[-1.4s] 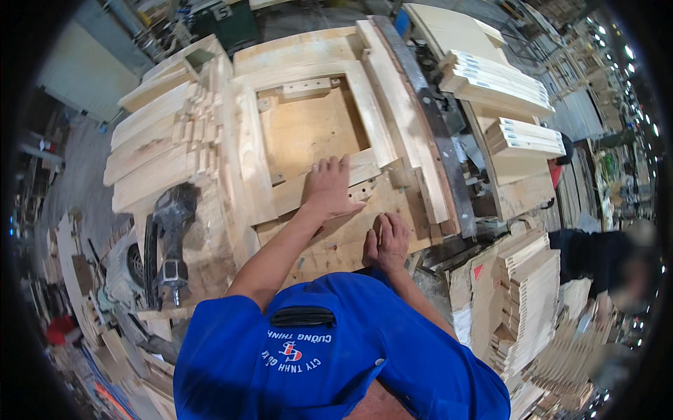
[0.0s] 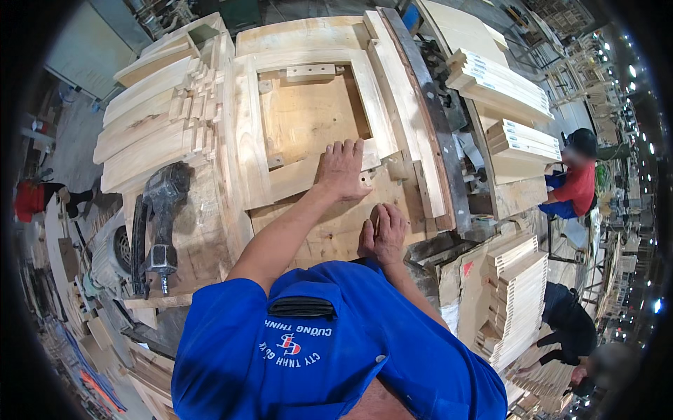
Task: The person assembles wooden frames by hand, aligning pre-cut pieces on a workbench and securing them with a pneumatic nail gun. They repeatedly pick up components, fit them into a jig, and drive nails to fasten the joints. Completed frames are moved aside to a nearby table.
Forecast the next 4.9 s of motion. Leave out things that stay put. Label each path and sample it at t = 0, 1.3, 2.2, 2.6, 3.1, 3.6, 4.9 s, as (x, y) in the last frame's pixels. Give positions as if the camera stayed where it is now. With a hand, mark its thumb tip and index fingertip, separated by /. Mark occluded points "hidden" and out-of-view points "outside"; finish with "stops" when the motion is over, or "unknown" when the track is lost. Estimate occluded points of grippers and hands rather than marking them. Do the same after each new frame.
rectangular wooden frame: (313, 118) (311, 110) outside (317, 19) (313, 107) (306, 110) (315, 112)
left hand: (366, 189)/(357, 139) (375, 162)/(350, 146) (529, 41)/(484, 13) (357, 50)/(364, 69) (357, 136)/(344, 150) (348, 164)/(335, 150) (344, 194)/(329, 150)
right hand: (368, 223)/(380, 204) (399, 180)/(403, 169) outside outside (407, 104)/(401, 110) (361, 123)/(368, 123) (364, 227)/(365, 216)

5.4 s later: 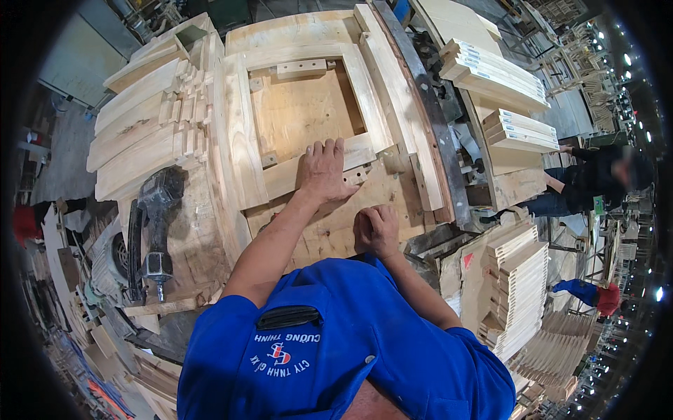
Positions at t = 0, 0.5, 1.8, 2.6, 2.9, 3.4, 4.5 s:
left hand: (355, 187)/(338, 141) (355, 186)/(338, 142) (355, 186)/(340, 141) (335, 206)/(309, 174) (310, 250)/(301, 239) (277, 264)/(281, 267) (301, 254)/(296, 255)
right hand: (362, 225)/(362, 210) (362, 222)/(363, 212) (363, 223)/(363, 211) (365, 223)/(364, 209) (364, 222)/(362, 210) (356, 220)/(354, 216) (330, 193)/(312, 159)

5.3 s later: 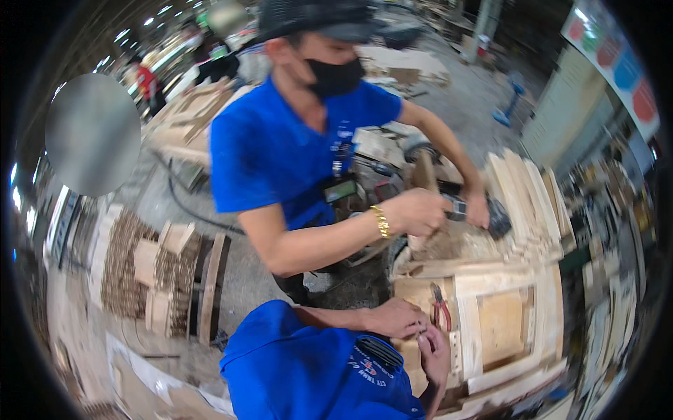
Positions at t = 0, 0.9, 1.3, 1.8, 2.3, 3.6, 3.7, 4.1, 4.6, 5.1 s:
pneumatic nail gun: (473, 212) (473, 212) (473, 212) (463, 202) (511, 228) (505, 418) (497, 419) (479, 408) (483, 384) (482, 383)
left hand: (422, 330)/(420, 325) (417, 333)/(419, 327) (423, 332)/(425, 327) (476, 220)/(477, 202) (502, 248)/(512, 227) (434, 354)/(467, 338) (439, 356)/(474, 341) (444, 364)/(481, 344) (445, 366)/(479, 349) (444, 365)/(477, 350)
right hand: (420, 338)/(423, 328) (417, 336)/(424, 325) (413, 339)/(420, 329) (412, 338)/(417, 327) (470, 333)/(476, 318) outside/(515, 418) outside/(504, 418) outside/(488, 407) (504, 388)/(488, 381) (501, 388)/(486, 380)

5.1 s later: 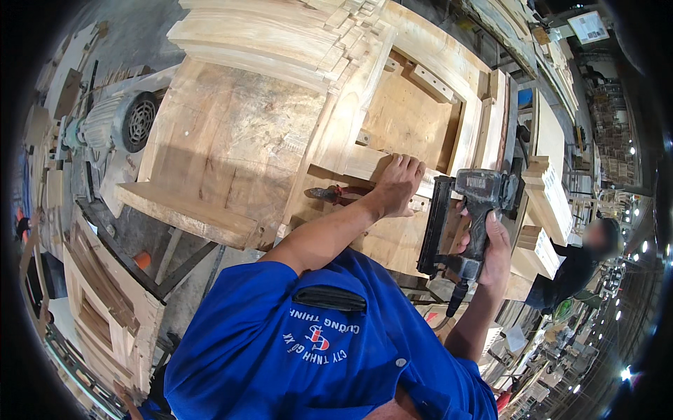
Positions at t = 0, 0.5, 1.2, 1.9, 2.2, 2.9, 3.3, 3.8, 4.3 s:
pneumatic nail gun: (470, 220) (463, 204) (392, 170) (421, 114) (430, 59) (454, 75) (497, 126) (499, 135) (470, 221)
left hand: (410, 208)/(419, 166) (407, 212)/(414, 167) (365, 179)/(374, 178) (392, 123)/(399, 128) (403, 66)/(405, 74) (428, 80)/(429, 85) (474, 122)/(467, 123) (474, 137)/(469, 137) (445, 217)/(436, 219)
right hand: (493, 212)/(469, 211) (488, 194)/(463, 193) (406, 155)/(389, 167) (436, 90)/(419, 107) (444, 35)/(427, 50) (473, 51)/(457, 64) (515, 106)/(499, 110) (516, 119)/(500, 126) (493, 208)/(474, 212)

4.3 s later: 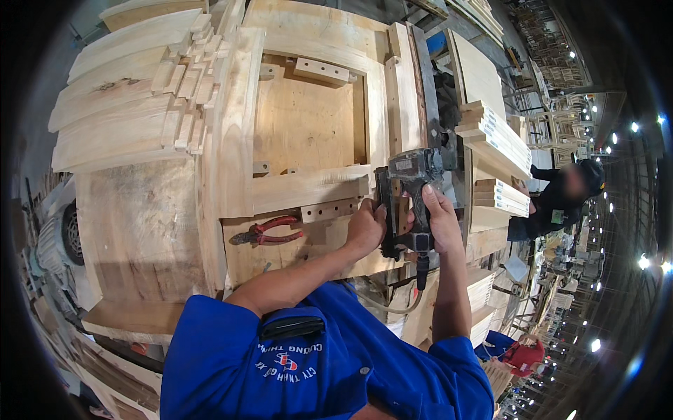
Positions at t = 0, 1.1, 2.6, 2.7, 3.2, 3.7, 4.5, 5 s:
rectangular wooden frame: (310, 118) hidden (316, 106) (318, 106) (459, 167) outside outside (135, 417)
pneumatic nail gun: (410, 202) (311, 122) (116, 221) stops
left hand: (383, 205)/(376, 210) (205, 256)/(174, 223) (299, 226)/(303, 221) (297, 227)/(303, 221) (387, 249)/(384, 225) outside (252, 414)/(256, 411) (236, 395)/(236, 390)
right hand: (428, 184)/(409, 195) (380, 118)/(290, 92) (383, 122)/(389, 123) (388, 119)/(386, 122) (488, 212)/(470, 187) (399, 409)/(340, 413) outside outside

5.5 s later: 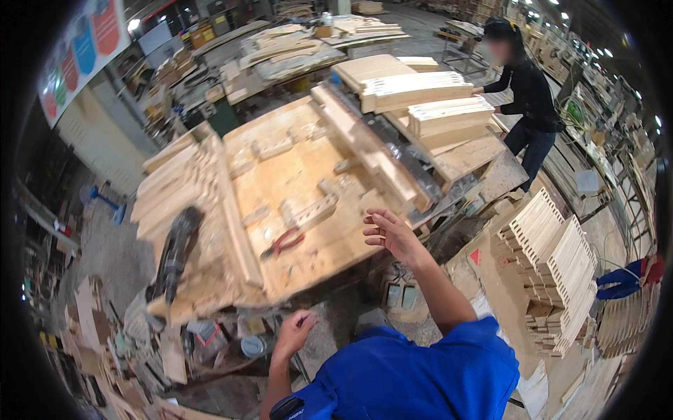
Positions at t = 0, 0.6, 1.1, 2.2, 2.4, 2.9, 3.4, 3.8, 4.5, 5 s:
long slotted wooden plank: hidden hidden (405, 80) (252, 186) (244, 199) (235, 190) (238, 191) stops
short wooden rail with tenons: hidden hidden hidden (159, 140) (159, 140) (151, 150) (192, 125) (277, 150) (282, 175) (276, 170)
left hand: (313, 317)/(315, 315) (345, 94)/(348, 101) (355, 71)/(354, 84) (280, 225)/(266, 220) (277, 233)/(270, 231) (246, 201)/(249, 198) (223, 164)/(232, 163) (301, 172)/(307, 174) (255, 240)/(261, 244) (255, 240)/(262, 245)
right hand: (375, 218)/(367, 215) (414, 227)/(407, 227) (400, 216)/(395, 217) (251, 181)/(254, 185) (243, 187)/(251, 186) (198, 158)/(198, 152) (270, 143)/(270, 132) (340, 171)/(325, 147) (320, 206)/(299, 192) (318, 203)/(296, 187)

